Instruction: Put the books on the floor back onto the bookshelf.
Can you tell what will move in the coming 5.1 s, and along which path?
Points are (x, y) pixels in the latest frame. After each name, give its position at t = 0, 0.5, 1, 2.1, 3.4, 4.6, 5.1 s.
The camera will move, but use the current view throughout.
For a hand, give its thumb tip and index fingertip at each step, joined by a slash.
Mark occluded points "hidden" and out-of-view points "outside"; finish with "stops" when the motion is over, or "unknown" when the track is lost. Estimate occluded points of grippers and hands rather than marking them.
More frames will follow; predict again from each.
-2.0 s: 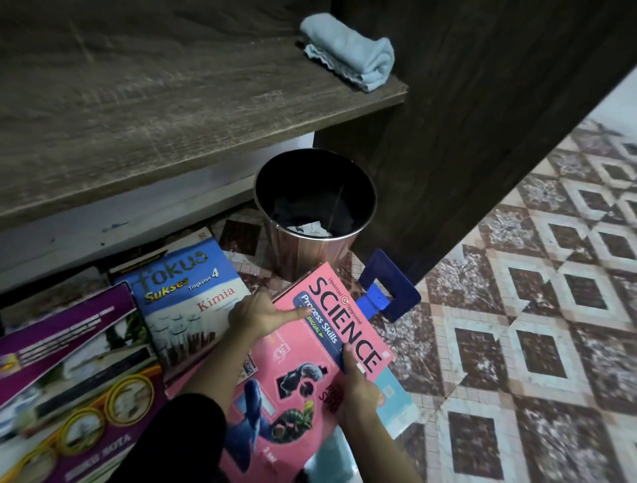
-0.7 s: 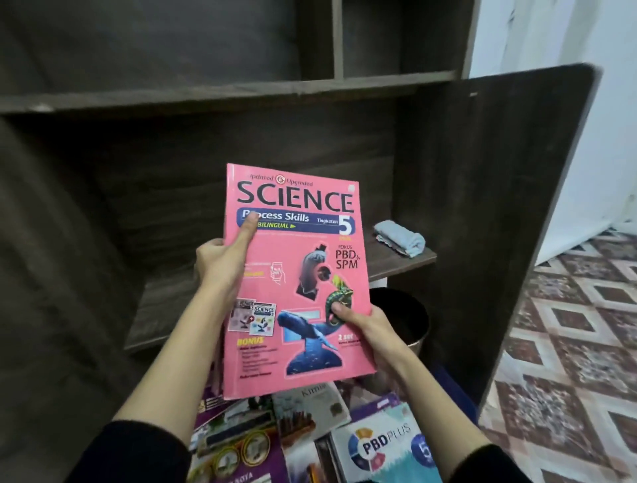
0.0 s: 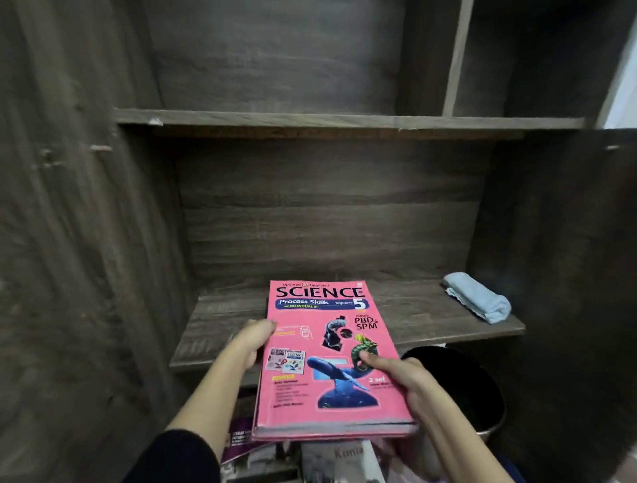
pink Science workbook: (326, 351) (330, 340) (331, 336) (338, 322) hidden hidden hidden
salmon-pink hardcover notebook: (333, 437) (341, 411) (295, 414) (317, 382) (410, 333) (391, 328) (387, 329)
navy Pengajian Am book: (333, 430) (339, 404) hidden (320, 366) (494, 371) (406, 399) (410, 402)
left hand: (276, 328)/(281, 333) (285, 341)/(285, 359) (294, 347)/(301, 364) (304, 322)/(315, 334) (364, 340)/(357, 330) (353, 357)/(355, 349) (353, 356)/(354, 346)
right hand: (357, 362)/(365, 366) (353, 350)/(361, 354) (308, 409)/(332, 340) (356, 359)/(338, 339) (436, 345)/(444, 355) (437, 358)/(474, 405) (416, 341)/(467, 326)

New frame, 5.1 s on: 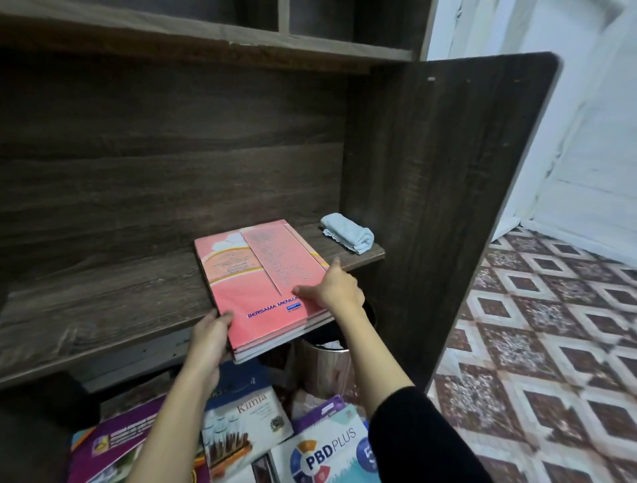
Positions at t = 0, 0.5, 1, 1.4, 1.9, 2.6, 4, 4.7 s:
salmon-pink hardcover notebook: (264, 279) (265, 278) (249, 288) (209, 250) (51, 224) outside outside outside
navy Pengajian Am book: (279, 343) (278, 341) (278, 279) stops
left hand: (231, 314)/(232, 303) (234, 314)/(233, 303) (185, 322)/(195, 310) (135, 305)/(145, 288) outside outside outside outside
right hand: (292, 284)/(338, 260) (293, 291)/(323, 262) (283, 287)/(295, 288) (244, 273)/(258, 254) (91, 292)/(101, 263) outside outside (52, 346)/(19, 329)

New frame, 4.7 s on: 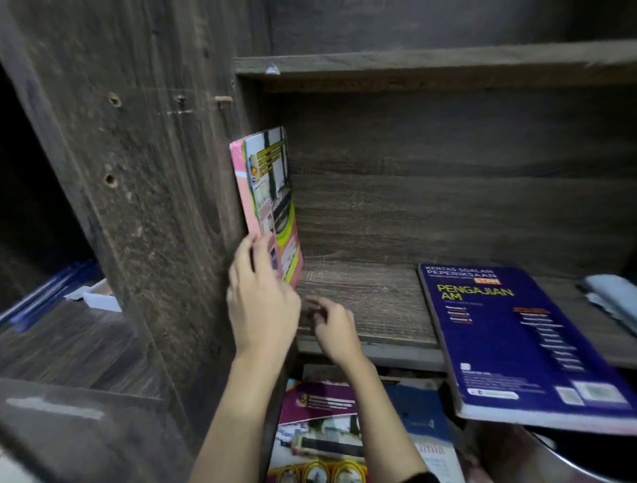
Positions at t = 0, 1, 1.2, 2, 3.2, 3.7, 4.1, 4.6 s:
salmon-pink hardcover notebook: (271, 209) (299, 228) stops
navy Pengajian Am book: (513, 334) (495, 336) (496, 340) (480, 338) (365, 200) (289, 208) (281, 215) (285, 225)
left hand: (272, 277)/(266, 233) (481, 360)/(463, 364) (471, 362)/(460, 363) (419, 348)/(431, 359) (387, 143)/(354, 68) (293, 166)/(274, 87) (265, 199)/(249, 119) (270, 211)/(242, 137)
right hand: (319, 318)/(304, 296) (553, 355)/(600, 351) (544, 359)/(594, 352) (538, 366)/(538, 345) (373, 283)/(402, 223) (293, 311)/(308, 247) (277, 313)/(285, 267) (274, 325)/(283, 268)

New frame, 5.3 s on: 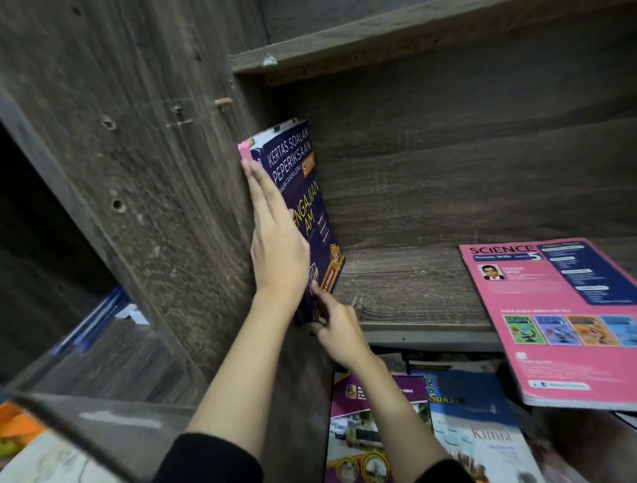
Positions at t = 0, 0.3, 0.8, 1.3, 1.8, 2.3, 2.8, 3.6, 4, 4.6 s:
pink Science workbook: (559, 317) (559, 317) (559, 317) (559, 317) (544, 309) (535, 313) (524, 301) (410, 202) (333, 215) (311, 216)
left hand: (285, 214)/(246, 164) (281, 232)/(260, 174) (286, 236)/(259, 172) (413, 262)/(410, 250) (517, 344)/(516, 352) (500, 333)/(504, 344) (478, 336)/(487, 329) (425, 114)/(371, 108) (342, 140)/(310, 68) (292, 186)/(260, 126)
right hand: (310, 324)/(311, 279) (315, 314)/(316, 281) (323, 320)/(318, 287) (511, 281)/(500, 269) (633, 333)/outside (617, 359)/(630, 358) (608, 341)/(601, 315) (448, 253)/(455, 200) (353, 295)/(362, 236) (314, 306)/(318, 247)

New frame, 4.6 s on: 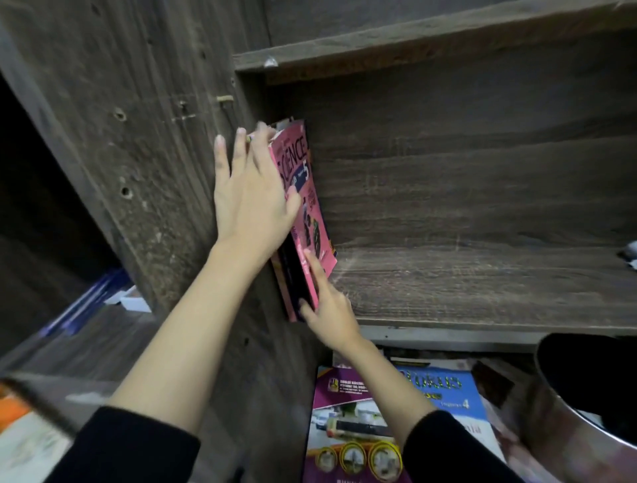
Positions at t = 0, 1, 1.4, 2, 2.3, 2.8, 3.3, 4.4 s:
pink Science workbook: (303, 214) (305, 219) (306, 218) (316, 225) (298, 215) stops
stack of books with purple Buku Nota cover: (353, 428) (353, 428) (353, 428) (353, 428) (353, 428) (363, 432) (363, 439) (386, 429)
left hand: (287, 183)/(259, 124) (274, 193)/(254, 120) (273, 192)/(253, 123) (295, 174)/(282, 121) (347, 279)/(353, 274) (355, 371)/(352, 358) (371, 377)/(361, 354) (401, 363)/(372, 351)
right hand: (302, 301)/(309, 244) (306, 322)/(315, 283) (307, 319)/(316, 283) (324, 307)/(330, 266) (386, 325)/(384, 326) (400, 400)/(421, 399) (375, 415)/(397, 429) (408, 431)/(410, 409)

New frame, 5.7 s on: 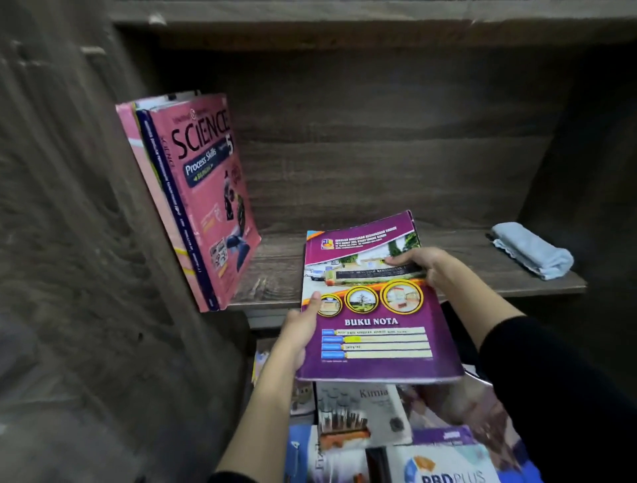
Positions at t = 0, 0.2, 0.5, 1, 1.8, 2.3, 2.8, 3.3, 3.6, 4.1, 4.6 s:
stack of books with purple Buku Nota cover: (370, 301) (369, 298) (369, 300) (369, 303) (375, 242) (523, 288) (501, 340) (429, 356) (419, 359) (413, 361) (457, 281)
black Modul SPM book: hidden hidden hidden hidden (356, 246) (412, 270) (410, 284) (409, 287) (405, 285) (401, 288) (383, 290)
left hand: (322, 290)/(322, 312) (324, 290)/(323, 308) (325, 292)/(320, 310) (325, 290)/(324, 309) (323, 241)/(356, 255) (364, 293)/(375, 296) (374, 314)/(377, 301) (387, 318)/(354, 294) (374, 308)/(359, 304) (360, 312)/(363, 309) (330, 307)/(327, 299)
right hand: (384, 268)/(391, 264) (380, 266)/(396, 260) (381, 263)/(415, 243) (356, 378)/(354, 304) (425, 302)/(401, 249) (432, 280)/(455, 280) (426, 310)/(440, 320) (479, 304)/(512, 353) (482, 304)/(502, 309) (471, 308)/(492, 312) (432, 301)/(435, 303)

